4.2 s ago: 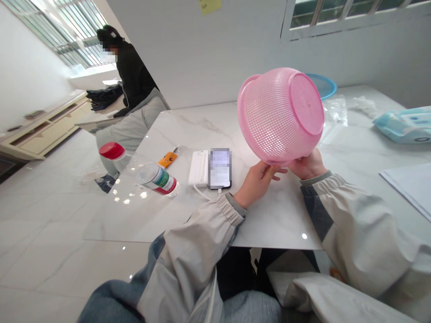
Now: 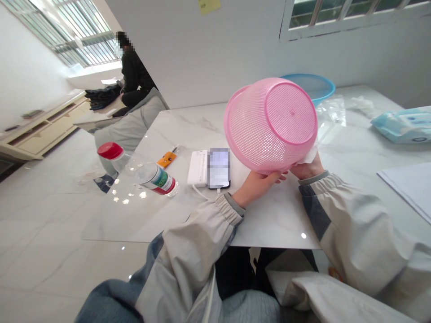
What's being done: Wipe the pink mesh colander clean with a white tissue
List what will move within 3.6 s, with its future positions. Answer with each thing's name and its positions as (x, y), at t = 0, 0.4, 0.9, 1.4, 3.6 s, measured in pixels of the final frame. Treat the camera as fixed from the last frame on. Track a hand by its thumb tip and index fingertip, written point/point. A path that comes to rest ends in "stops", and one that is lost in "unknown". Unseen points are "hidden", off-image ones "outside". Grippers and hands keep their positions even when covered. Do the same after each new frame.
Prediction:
pink mesh colander: (271, 125) (265, 124) (259, 131) (262, 124) (278, 144)
left hand: (287, 170)/(289, 171) (288, 168)/(291, 166) (286, 170)/(288, 159) (279, 163)/(277, 159) unknown
right hand: (295, 135)/(290, 141) (292, 138)/(287, 151) unknown

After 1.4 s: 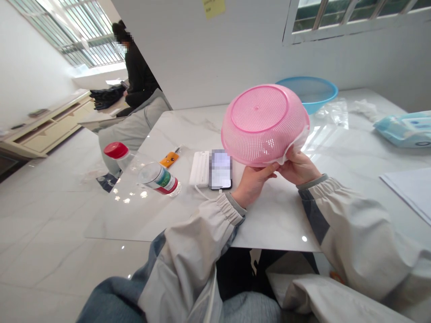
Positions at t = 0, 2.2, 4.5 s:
pink mesh colander: (265, 126) (280, 146) (288, 135)

